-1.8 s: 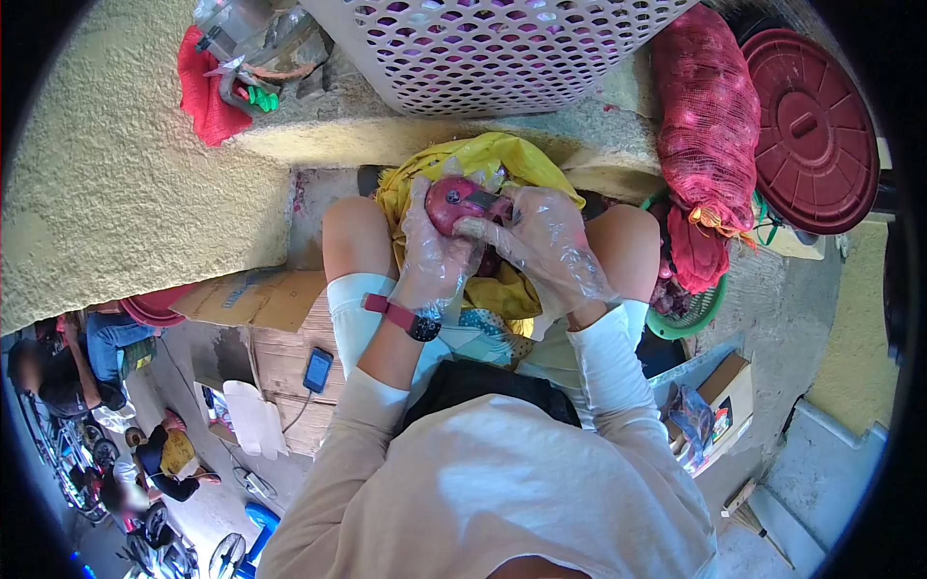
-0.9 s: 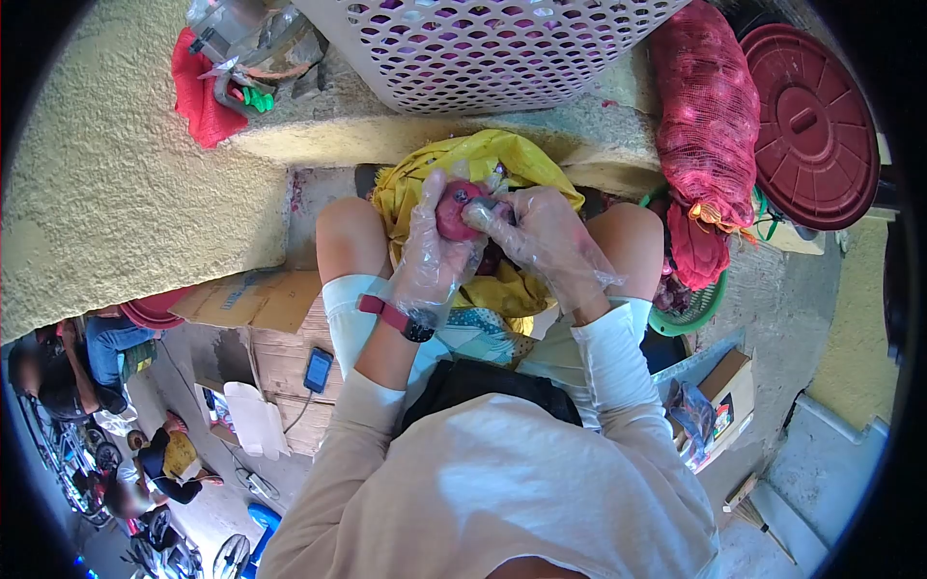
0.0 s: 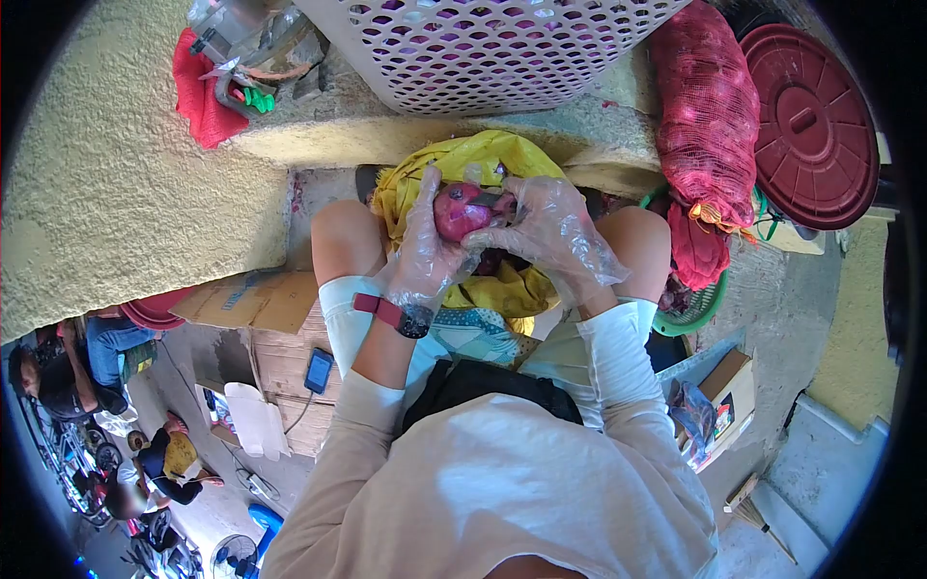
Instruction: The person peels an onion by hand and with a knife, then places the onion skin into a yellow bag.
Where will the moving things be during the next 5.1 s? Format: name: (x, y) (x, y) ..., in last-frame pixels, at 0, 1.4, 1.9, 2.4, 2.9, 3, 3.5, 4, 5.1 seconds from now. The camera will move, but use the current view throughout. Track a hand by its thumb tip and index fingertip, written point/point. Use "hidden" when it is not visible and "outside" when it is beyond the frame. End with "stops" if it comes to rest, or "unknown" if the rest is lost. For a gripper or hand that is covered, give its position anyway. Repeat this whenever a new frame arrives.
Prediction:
red onion: (461, 211) (452, 207) (458, 207) (460, 207) (455, 203) (453, 201) (446, 197) (448, 202) (451, 203)
small knife: (495, 203) (493, 243) (493, 195) (492, 205) (491, 230) (492, 242) (495, 244) (488, 195) (484, 212)
left hand: (428, 169)/(473, 174) (417, 168)/(455, 172) (426, 166)/(458, 165) (428, 167)/(466, 169) (425, 165)/(464, 170) (416, 163)/(455, 166) (408, 169)/(445, 169) (420, 174)/(447, 169) (421, 171)/(447, 170)
right hand: (473, 245)/(498, 201) (469, 269)/(507, 249) (467, 236)/(503, 207) (467, 236)/(499, 211) (467, 252)/(506, 240) (468, 266)/(506, 250) (474, 272)/(504, 253) (458, 227)/(496, 208) (456, 226)/(496, 236)

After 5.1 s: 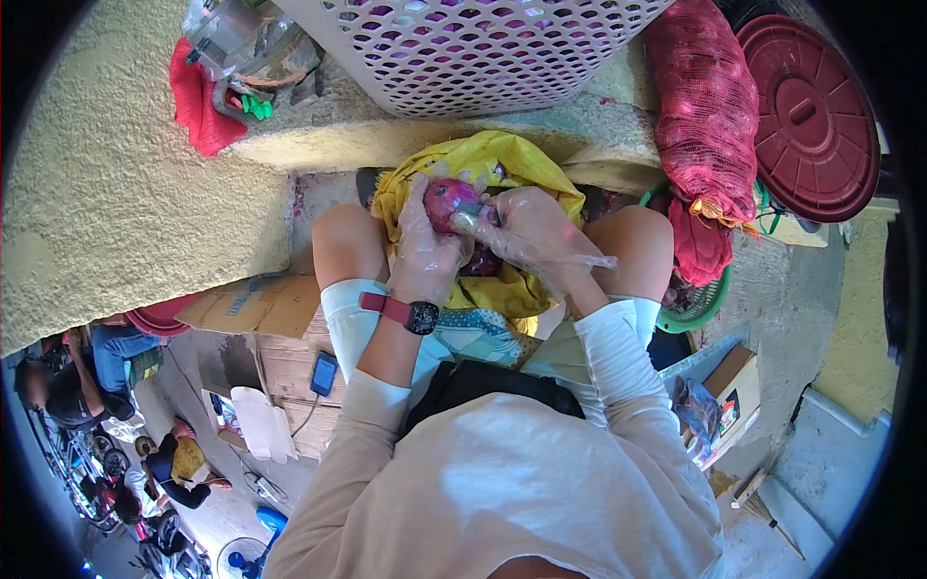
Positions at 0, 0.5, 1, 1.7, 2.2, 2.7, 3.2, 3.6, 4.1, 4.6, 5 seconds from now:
small knife: (484, 214) (485, 196) (483, 202) (481, 217) (484, 196) (483, 208) (480, 232) (492, 216) (482, 200) stops
left hand: (420, 174)/(446, 173) (422, 181)/(437, 175) (423, 179)/(438, 173) (465, 200)/(435, 165) (436, 179)/(444, 169) (420, 173)/(448, 169) (405, 170)/(443, 167) (406, 172)/(440, 166) (429, 179)/(446, 171) (411, 177)/(441, 168) (407, 176)/(438, 171)
right hand: (456, 229)/(496, 238) (457, 223)/(493, 215) (453, 220)/(489, 219) (454, 231)/(487, 237) (455, 229)/(489, 201) (454, 224)/(493, 225) (458, 258)/(497, 238) (463, 243)/(495, 221) (451, 235)/(489, 220) (448, 230)/(479, 215) (452, 215)/(482, 224)

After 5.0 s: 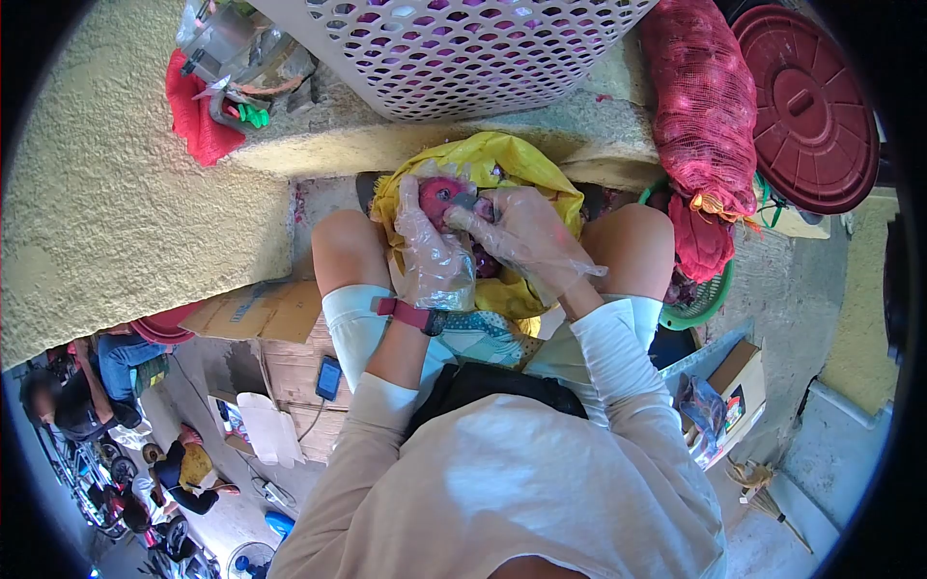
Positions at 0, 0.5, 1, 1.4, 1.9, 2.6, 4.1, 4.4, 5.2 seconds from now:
small knife: (477, 207) (480, 216) (484, 193) (483, 199) (487, 200) (474, 231) (485, 207) (485, 212) (481, 243)
left hand: (404, 181)/(434, 174) (407, 177)/(441, 172) (401, 183)/(433, 173) (403, 176)/(444, 169) (418, 176)/(437, 172) (395, 175)/(435, 169) (405, 174)/(455, 172) (406, 175)/(454, 171) (386, 178)/(430, 170)
right hand: (448, 219)/(480, 226) (453, 230)/(490, 230) (454, 220)/(498, 215) (454, 225)/(493, 216) (458, 207)/(493, 226) (450, 251)/(485, 240) (456, 235)/(497, 215) (455, 234)/(504, 226) (464, 270)/(498, 247)

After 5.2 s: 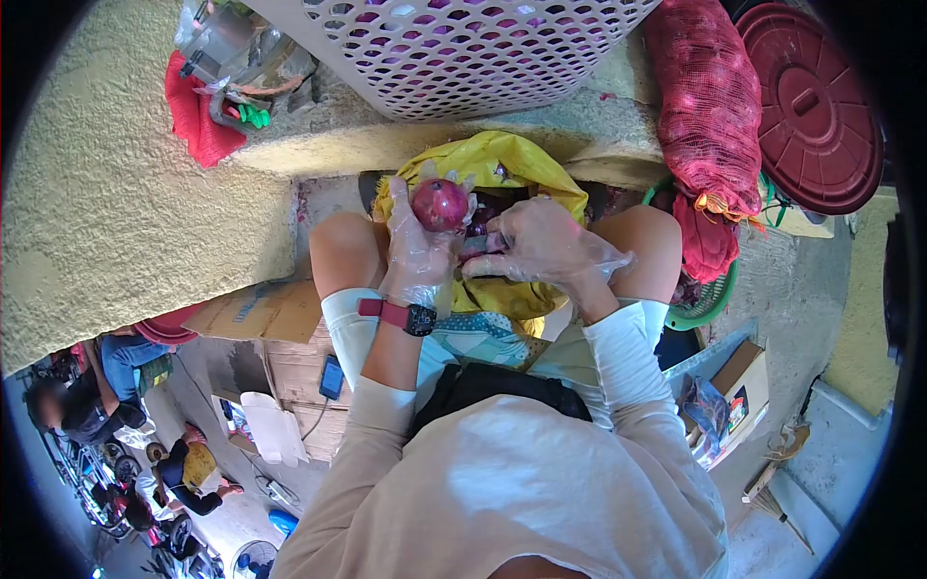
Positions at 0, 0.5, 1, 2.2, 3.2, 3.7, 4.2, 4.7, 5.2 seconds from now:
red onion: (440, 206) (452, 206) (459, 206) (451, 202) (466, 211) (467, 212) (461, 206) stops
small knife: (484, 245) (491, 211) (492, 206) (495, 212) (501, 207) (499, 211) (497, 214) (494, 207) (497, 199)
left hand: (387, 179)/(432, 171) (423, 173)/(455, 170) (423, 170)/(452, 166) (404, 169)/(446, 166) (429, 168)/(485, 183) (432, 169)/(486, 189) (420, 170)/(472, 173) (429, 169)/(478, 175) (424, 167)/(475, 181)
right hand: (466, 272)/(501, 248) (463, 242)/(491, 213) (460, 232)/(492, 210) (466, 248)/(500, 228) (478, 248)/(504, 213) (475, 247)/(511, 218) (469, 242)/(506, 222) (471, 232)/(507, 214) (473, 224)/(510, 207)

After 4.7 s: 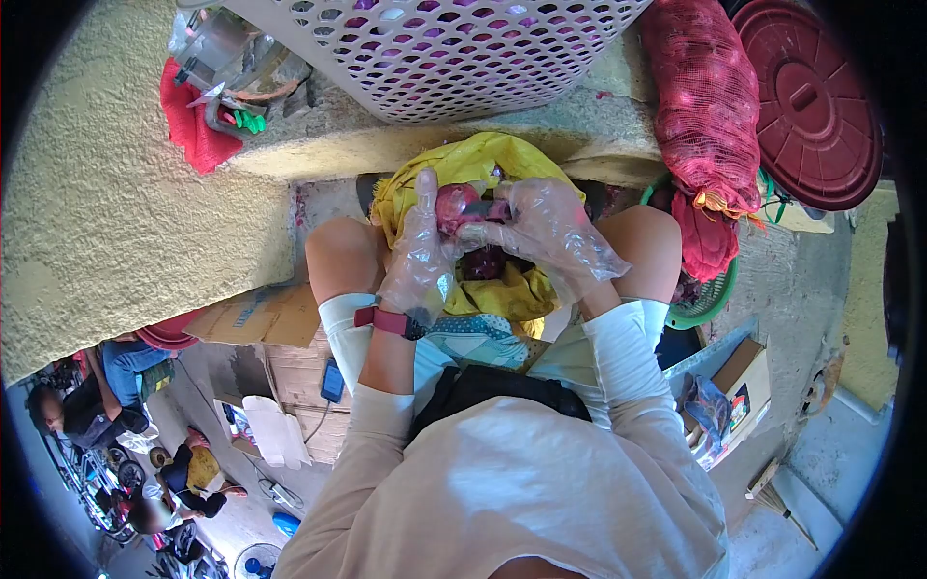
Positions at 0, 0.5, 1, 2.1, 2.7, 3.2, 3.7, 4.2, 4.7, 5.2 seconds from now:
red onion: (459, 210) (457, 209) (456, 207) (447, 194) (453, 202) stops
left hand: (423, 173)/(473, 178) (418, 171)/(470, 183) (419, 172)/(466, 179) (413, 169)/(453, 172) (409, 175)/(451, 172) (414, 174)/(449, 169) (408, 175)/(447, 173) (410, 174)/(446, 173) (413, 178)/(441, 170) (407, 175)/(450, 172)
right hand: (467, 235)/(503, 217) (469, 228)/(506, 209) (469, 216)/(500, 215) (465, 234)/(496, 209) (460, 233)/(488, 195) (457, 225)/(490, 220) (460, 226)/(493, 209) (459, 226)/(495, 208) (458, 231)/(491, 225) (463, 232)/(495, 200)

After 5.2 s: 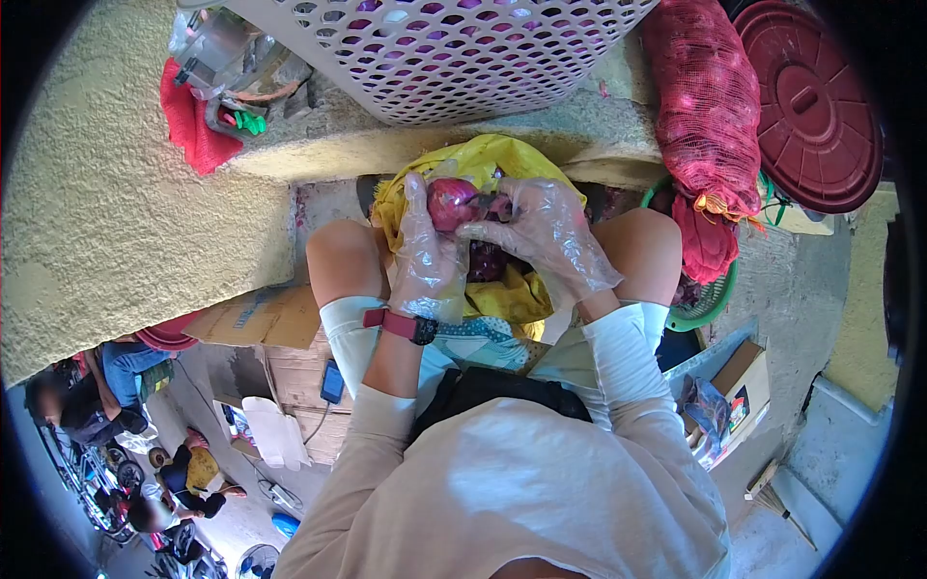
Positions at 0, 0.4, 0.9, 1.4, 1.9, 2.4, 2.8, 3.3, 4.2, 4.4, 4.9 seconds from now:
small knife: (492, 203) (491, 201) (488, 221) (494, 198) (493, 200) (491, 206) (490, 206) (493, 210) (497, 230) (500, 201) (497, 198)
left hand: (408, 178)/(452, 175) (411, 174)/(455, 176) (410, 177)/(455, 175) (408, 175)/(454, 172) (407, 174)/(455, 173) (411, 176)/(456, 176) (411, 175)/(457, 174) (407, 175)/(454, 173) (404, 173)/(454, 173) (413, 171)/(466, 173) (418, 172)/(472, 177)
right hand: (465, 235)/(497, 204) (465, 234)/(504, 211) (464, 249)/(492, 218) (468, 221)/(492, 208) (465, 234)/(504, 210) (467, 236)/(503, 215) (464, 222)/(497, 221) (467, 241)/(499, 232) (479, 259)/(512, 232) (480, 231)/(513, 207) (477, 228)/(505, 202)

